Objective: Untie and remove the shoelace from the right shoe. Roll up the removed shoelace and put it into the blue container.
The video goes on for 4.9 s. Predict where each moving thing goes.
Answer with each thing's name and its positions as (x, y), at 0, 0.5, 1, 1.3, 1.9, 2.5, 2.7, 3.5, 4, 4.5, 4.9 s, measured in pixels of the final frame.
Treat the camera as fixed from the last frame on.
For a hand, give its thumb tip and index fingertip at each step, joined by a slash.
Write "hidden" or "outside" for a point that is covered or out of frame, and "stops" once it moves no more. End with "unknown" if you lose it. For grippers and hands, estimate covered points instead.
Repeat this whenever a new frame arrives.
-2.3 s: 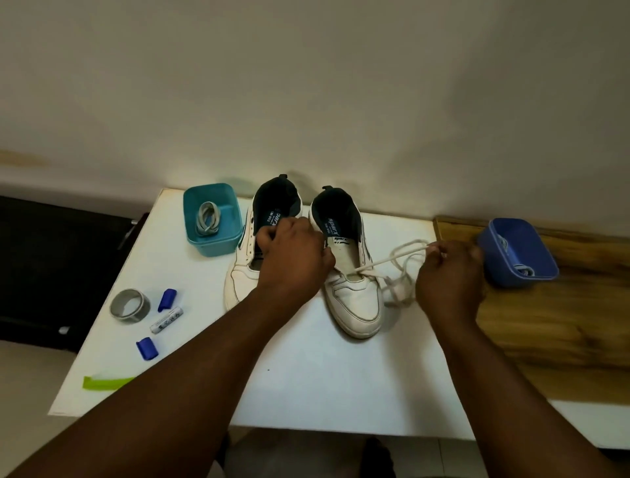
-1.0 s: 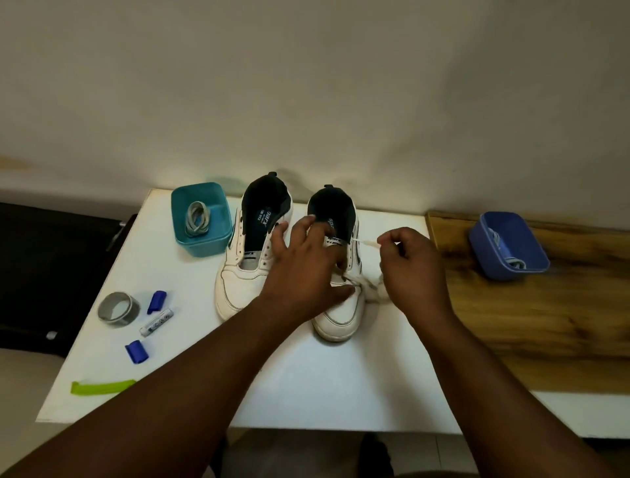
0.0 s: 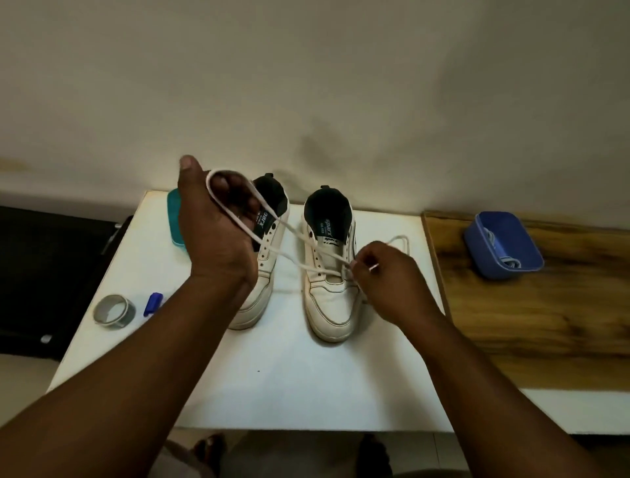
white shoelace: (295, 237) (370, 254) (397, 279) (344, 241) (348, 241) (350, 245) (395, 271) (412, 270) (416, 271) (417, 266) (417, 254)
white sneaker: (330, 271) (338, 260) (333, 267) stops
left hand: (196, 159)/(229, 180) (341, 258)/(323, 241) (325, 268)/(311, 259) (326, 273)/(313, 235) (325, 270)/(312, 228) (326, 269)/(311, 219) (326, 270)/(313, 222) (324, 269)/(312, 212) (326, 270)/(302, 204) (327, 269)/(322, 236) (318, 261)/(322, 231)
right hand: (353, 262)/(356, 265) (353, 277)/(339, 268) (427, 297)/(425, 292) (347, 274)/(344, 269) (353, 272)/(356, 277) (358, 273)/(353, 276) (424, 277)/(424, 275) (345, 279)/(344, 279) (348, 275)/(349, 276) (349, 274)/(347, 279) (353, 265)/(351, 271)

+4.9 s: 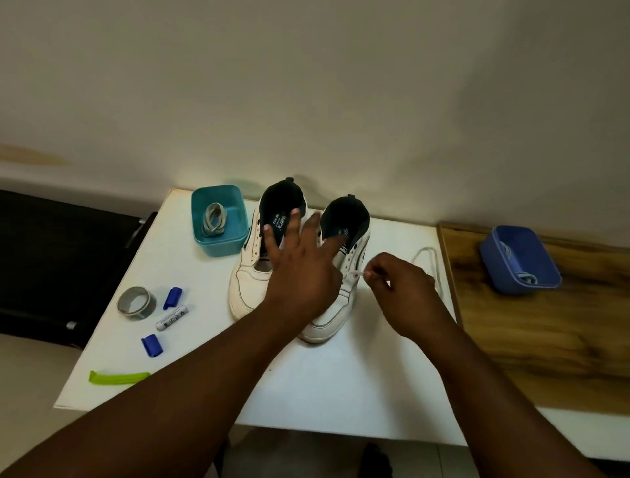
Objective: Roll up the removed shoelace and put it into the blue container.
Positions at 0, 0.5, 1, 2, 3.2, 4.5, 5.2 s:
white shoelace: (433, 264) (429, 328) hidden hidden hidden hidden hidden
left hand: (334, 266)/(340, 237) (373, 233)/(376, 251) unknown
right hand: (369, 271)/(367, 277) (378, 246)/(378, 246) unknown

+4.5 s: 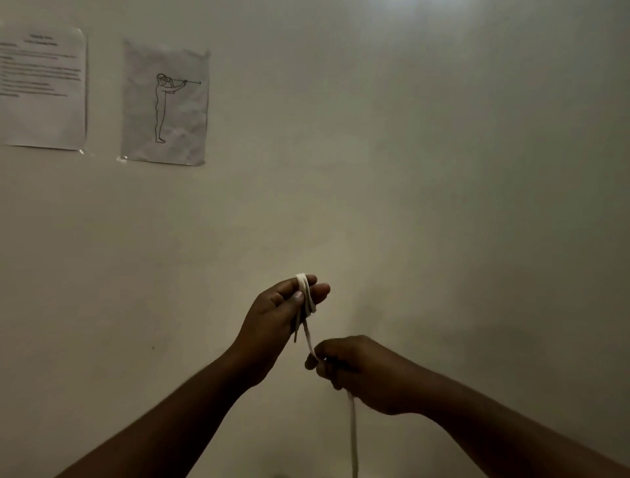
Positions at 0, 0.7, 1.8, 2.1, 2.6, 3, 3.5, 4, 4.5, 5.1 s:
white shoelace: (309, 320) (318, 305) (326, 336) (315, 316) (322, 310) (327, 310) (321, 320) (330, 327) (323, 348) (341, 327)
left hand: (296, 295)/(315, 280) (306, 296)/(327, 283) (319, 327)/(336, 327) (300, 303)/(326, 302) (314, 313)/(338, 311) (316, 313)/(344, 308) (310, 327)/(330, 311) (334, 339)/(354, 332) (327, 361)/(343, 349) (301, 354)/(281, 303)
right hand: (322, 362)/(312, 368) (320, 353)/(312, 366) (338, 306)/(336, 315) (336, 317)/(338, 336) (322, 329)/(321, 330) (331, 321)/(331, 317) (331, 330)/(321, 324) (345, 337)/(338, 329) (333, 359)/(328, 351) (358, 321)/(357, 315)

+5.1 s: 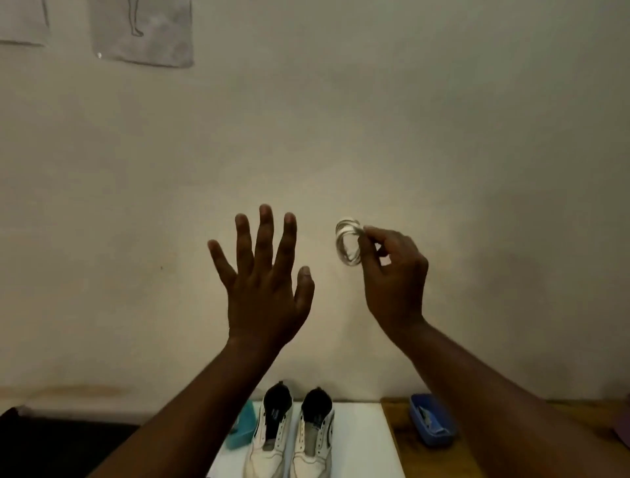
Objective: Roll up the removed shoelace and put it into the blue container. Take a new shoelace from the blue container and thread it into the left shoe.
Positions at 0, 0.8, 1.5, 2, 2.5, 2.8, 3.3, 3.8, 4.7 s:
white shoelace: (348, 241) (298, 365) (244, 406) (233, 412) (236, 413) stops
grey-white shoelace: (428, 419) (428, 419) (428, 419) (428, 419) (428, 419) (428, 419) (428, 419) (428, 419) (426, 403)
left hand: (305, 269)/(283, 215) (236, 399)/(221, 368) (241, 432)/(232, 409) (244, 433)/(229, 414) (242, 415)/(224, 391) (264, 407)/(245, 372) (346, 401)/(329, 356) (419, 362)/(403, 318) (395, 404)/(386, 366)
right hand: (366, 239)/(366, 232) (308, 358)/(306, 358) (251, 399)/(254, 394) (242, 400)/(244, 400) (236, 384)/(243, 369) (265, 405)/(282, 370) (349, 391)/(370, 355) (429, 344)/(443, 319) (424, 409)/(424, 409)

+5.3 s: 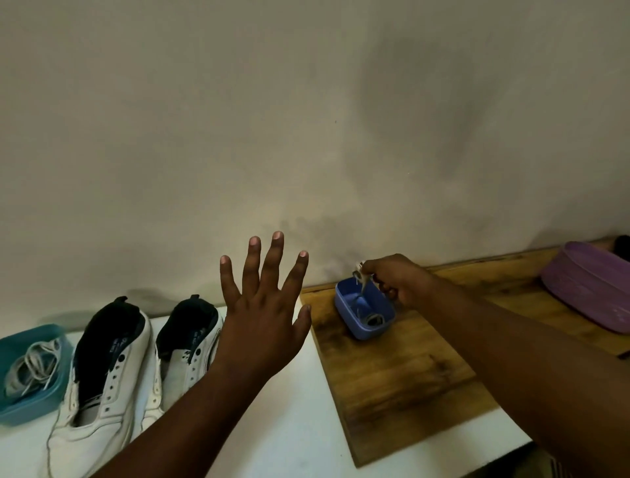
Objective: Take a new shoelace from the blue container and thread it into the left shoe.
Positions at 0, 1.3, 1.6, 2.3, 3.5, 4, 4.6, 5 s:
grey-white shoelace: (361, 276) hidden hidden hidden (189, 183) (130, 389) (110, 449) (196, 390)

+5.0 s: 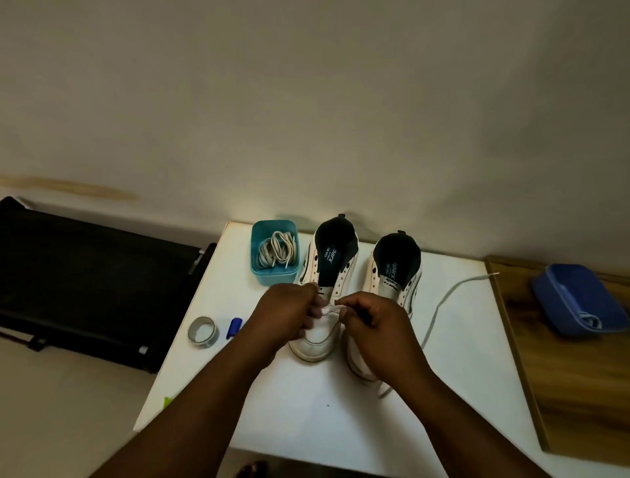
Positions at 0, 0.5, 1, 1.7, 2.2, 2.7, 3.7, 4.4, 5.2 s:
grey-white shoelace: (434, 317) (436, 317) (436, 323) (434, 322) (430, 328) (429, 331) (427, 330) (430, 328) (380, 320)
white sneaker: (326, 286) (328, 288) (329, 287) (332, 284) (337, 293) (338, 295) (337, 294) (336, 296) (339, 305)
left hand: (312, 290)/(318, 307) (321, 285)/(300, 278) (320, 290)/(306, 284) (318, 289)/(313, 292) (311, 302)/(316, 304) (313, 304)/(318, 306) (313, 314)/(319, 303) (294, 270)/(295, 279) (302, 273)/(292, 275)
right hand: (343, 308)/(332, 305) (348, 295)/(339, 295) (345, 301)/(338, 304) (335, 300)/(327, 297) (331, 307)/(328, 313) (329, 303)/(326, 305) (319, 315)/(320, 304) (317, 316)/(325, 305) (366, 280)/(378, 301)

